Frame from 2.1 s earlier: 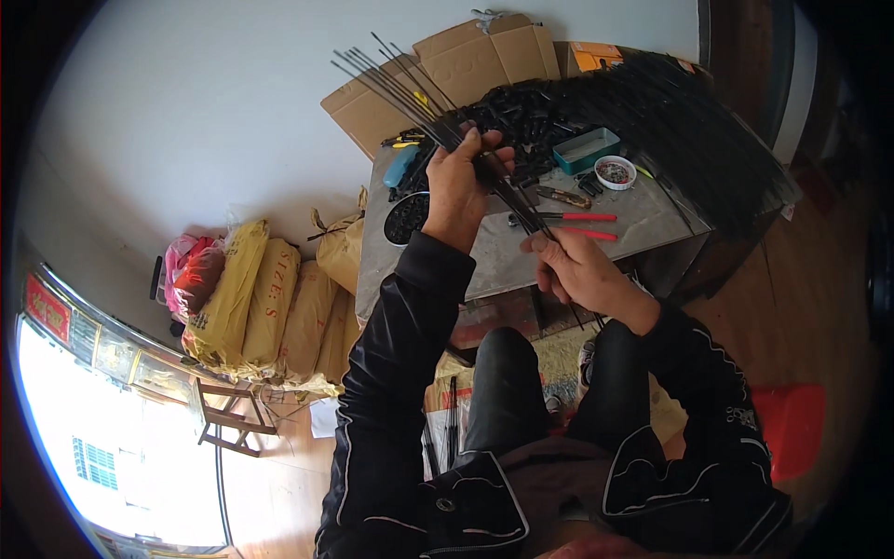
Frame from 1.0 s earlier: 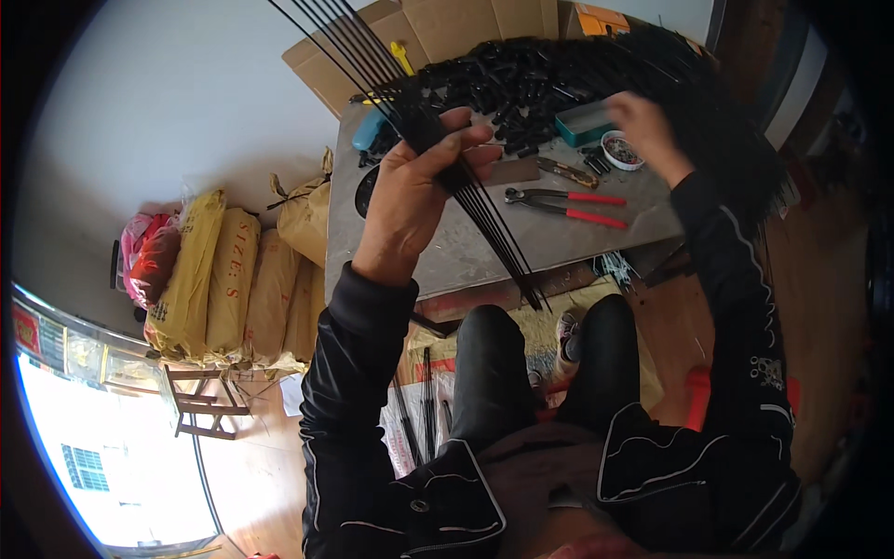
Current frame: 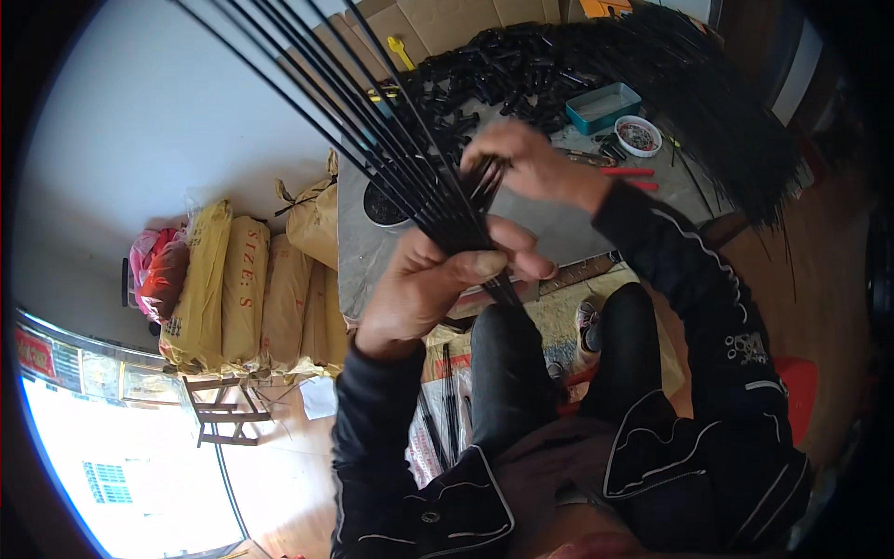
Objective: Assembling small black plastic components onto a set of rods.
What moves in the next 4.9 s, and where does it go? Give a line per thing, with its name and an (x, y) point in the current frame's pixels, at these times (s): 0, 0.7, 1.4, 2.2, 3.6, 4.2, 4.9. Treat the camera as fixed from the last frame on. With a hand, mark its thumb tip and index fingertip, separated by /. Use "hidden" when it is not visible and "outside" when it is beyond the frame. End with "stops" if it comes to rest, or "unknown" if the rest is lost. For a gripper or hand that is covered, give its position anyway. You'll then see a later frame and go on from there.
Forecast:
bundle of black umbrella ribs: (458, 235) (501, 198) (495, 211) (485, 206) (489, 211) (494, 214) (498, 223)
left hand: (495, 256)/(526, 237) (479, 228)/(447, 195) (484, 180)/(495, 158) (502, 201)/(501, 175) (502, 199)/(503, 163) (507, 203)/(514, 175) (513, 212)/(520, 182)
right hand: (477, 174)/(468, 161) (486, 190)/(466, 201) (481, 239)/(465, 238) (590, 108)/(588, 109) (523, 160)/(522, 152) (515, 166)/(516, 155) (502, 194)/(514, 156)

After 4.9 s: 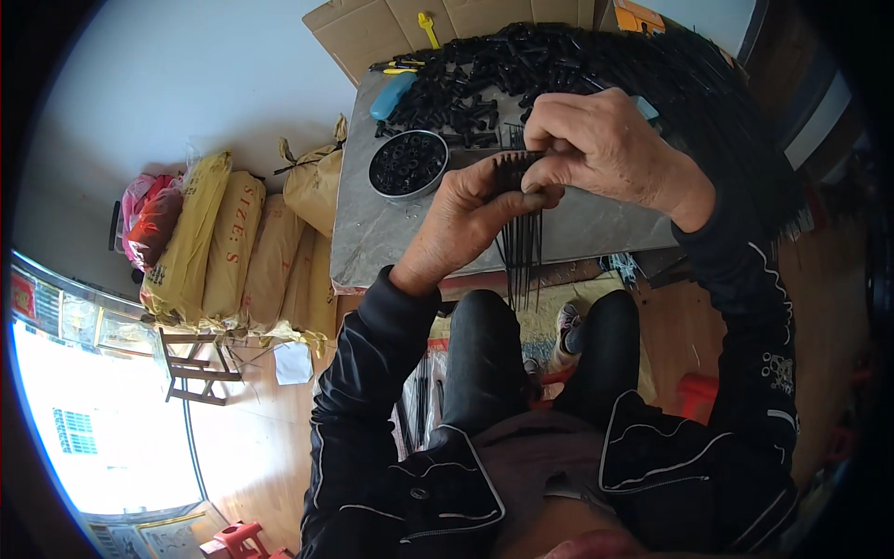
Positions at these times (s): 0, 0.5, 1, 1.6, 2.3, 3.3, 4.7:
bundle of black umbrella ribs: (520, 207) (516, 212) (507, 219) (522, 221) (524, 219) (535, 217) (541, 215)
left hand: (536, 200)/(548, 172) (529, 214)/(533, 173) (524, 214)/(537, 186) (533, 219)/(539, 201) (534, 215)/(529, 194) (544, 213)/(549, 199) (558, 213)/(577, 197)
right hand: (532, 179)/(551, 145) (515, 187)/(538, 150) (501, 181)/(529, 150) (500, 180)/(527, 159) (508, 167)/(518, 150) (522, 166)/(530, 148) (540, 155)/(533, 140)

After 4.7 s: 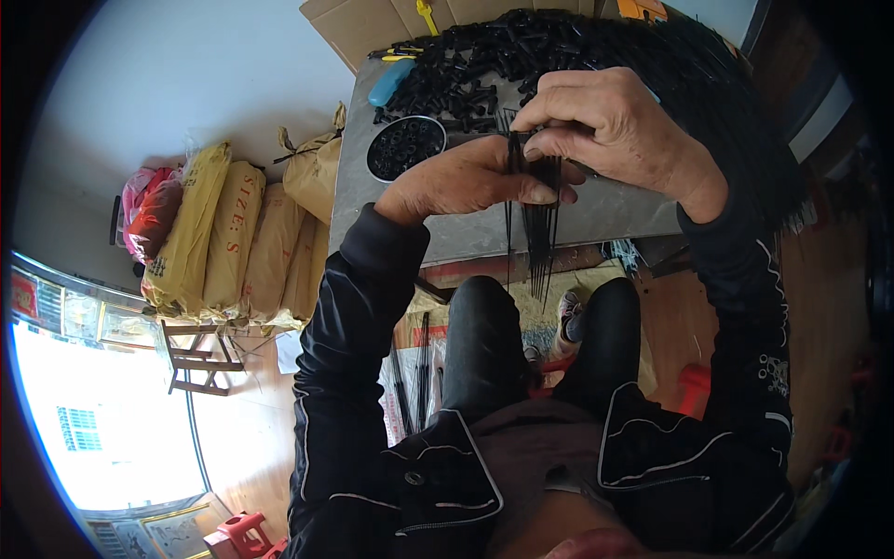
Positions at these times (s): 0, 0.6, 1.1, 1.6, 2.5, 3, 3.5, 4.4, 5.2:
bundle of black umbrella ribs: (538, 198) (544, 197) (541, 197) (541, 204) (543, 221) (534, 236) stops
thin metal wire: hidden hidden hidden hidden (560, 124) (587, 187) (600, 203) (620, 181) (618, 176)
left hand: (554, 196)/(575, 181) (554, 199)/(573, 180) (559, 196)/(579, 180) (571, 218)/(573, 199) (558, 265)/(539, 189) (553, 282)/(539, 204) stops
right hand: (536, 138)/(527, 123) (540, 138)/(534, 123) (539, 133)/(532, 121) (495, 147)/(519, 127) (612, 95)/(615, 92) (632, 96)/(635, 95) (545, 126)/(538, 122) (556, 131)/(540, 126) (542, 123)/(537, 120)

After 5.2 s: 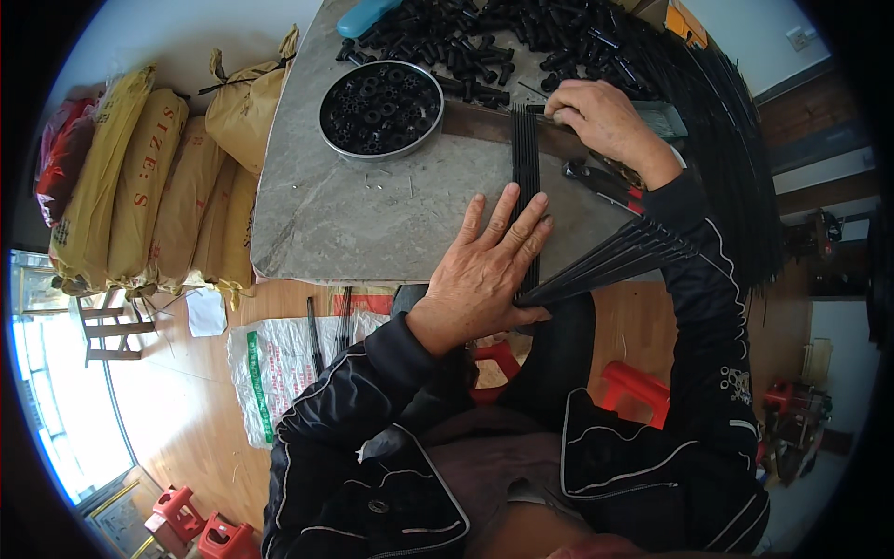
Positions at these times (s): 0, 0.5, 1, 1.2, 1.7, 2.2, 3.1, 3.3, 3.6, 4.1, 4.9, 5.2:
thin metal wire: (650, 221) (654, 226) (648, 213) (646, 208) (632, 228) (639, 231) (653, 238) (655, 238) (656, 236) (657, 237) (655, 233) (640, 216)
thin metal wire: (539, 115) (535, 113) (543, 115) (520, 110) (528, 123) stops
thin metal wire: hidden hidden hidden hidden hidden hidden (541, 119) (537, 118) (530, 117) (523, 115) (511, 112) (511, 112)
right hand: (563, 116)/(559, 110) (550, 115)/(549, 107) (557, 115)/(554, 105) (551, 107)/(548, 99) (648, 121)/(645, 116) (601, 106)/(594, 97) (582, 126)/(570, 119) (581, 125)/(569, 118) (579, 123)/(566, 116) (578, 124)/(567, 115) (557, 105)/(549, 89) (538, 180)/(517, 162)

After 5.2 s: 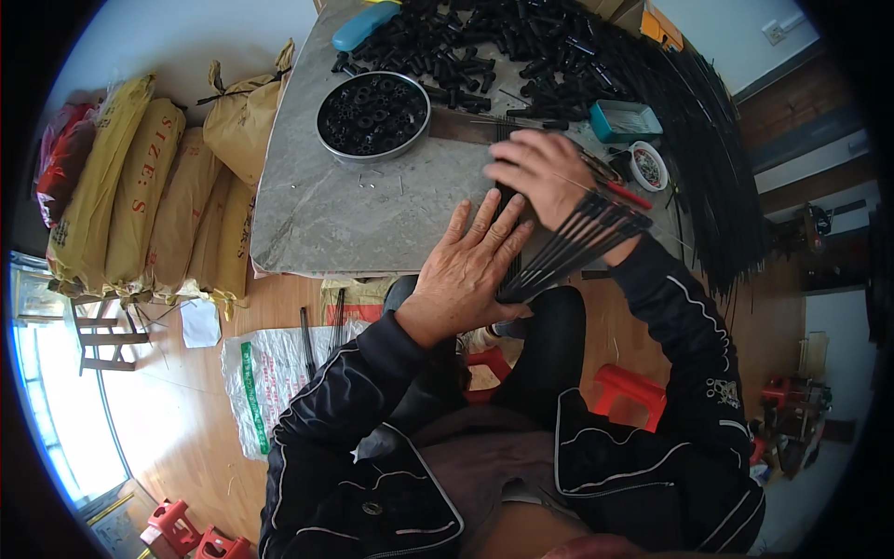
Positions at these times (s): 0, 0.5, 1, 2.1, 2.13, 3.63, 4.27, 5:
bundle of black umbrella ribs: (514, 254) (398, 279) (513, 400) (472, 294) (474, 303) (541, 393) (541, 392) (546, 350)
thin metal wire: (506, 124) hidden hidden hidden hidden (553, 316) (564, 342) (566, 305)
thin metal wire: (494, 117) hidden hidden hidden hidden (555, 309) (564, 335) (566, 298)
left hand: (526, 312)/(527, 222) (387, 97)/outside (503, 384)/(502, 368) (509, 349)/(515, 340) (514, 354)/(519, 344) (564, 345)/(570, 314) (555, 371)/(570, 329) (467, 38)/(462, 33)
right hand: (520, 180)/(500, 163) (510, 360)/(486, 345) (524, 398)/(518, 385) (465, 404)/(470, 396) (468, 408)/(470, 399) (599, 325)/(591, 323) (535, 371)/(513, 363) (542, 333)/(527, 324)

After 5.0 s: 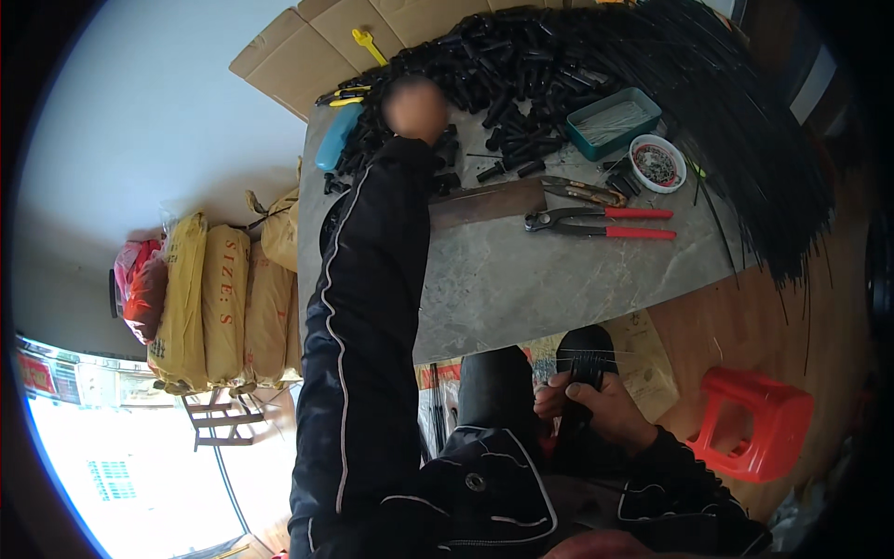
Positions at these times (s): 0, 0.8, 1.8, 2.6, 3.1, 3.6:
bundle of black umbrella ribs: (577, 405) (570, 435) (538, 448) (553, 450) (548, 448) (545, 447)
thin metal wire: (587, 359) hidden (534, 395) (556, 397) (553, 392) (552, 390)
thin metal wire: (587, 351) hidden (530, 386) (554, 388) stops
black plastic umbrella runner: hidden (471, 133) (469, 373) (493, 370) (484, 376) (477, 377)
left hand: (435, 103)/(430, 99) (492, 160)/(478, 151) (491, 364)/(507, 346) (523, 364)/(537, 346) (517, 371)/(526, 353) (509, 372)/(520, 356)
right hand: (571, 389)/(554, 382) (563, 402)/(547, 397) (527, 421)/(519, 418) (543, 426)/(531, 420) stops

